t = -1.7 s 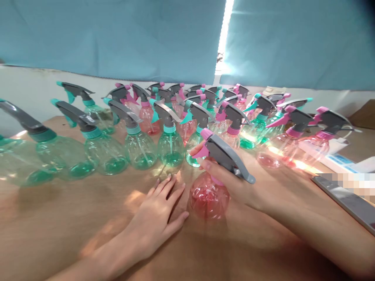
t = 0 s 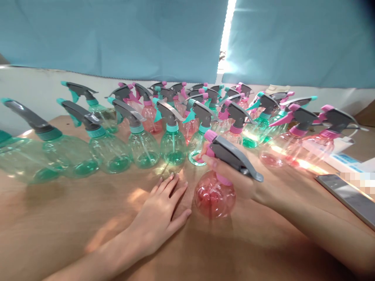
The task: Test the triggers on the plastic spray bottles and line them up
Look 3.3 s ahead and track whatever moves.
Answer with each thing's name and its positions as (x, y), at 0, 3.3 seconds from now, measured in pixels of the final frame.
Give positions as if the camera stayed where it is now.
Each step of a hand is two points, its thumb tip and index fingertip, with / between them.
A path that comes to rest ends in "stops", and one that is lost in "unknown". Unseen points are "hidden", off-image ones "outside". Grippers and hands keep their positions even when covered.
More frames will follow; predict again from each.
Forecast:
pink spray bottle with gray head: (219, 179) (236, 172)
left hand: (188, 209)/(186, 185) (200, 204)/(198, 183)
right hand: (202, 160)/(221, 168) (217, 156)/(221, 160)

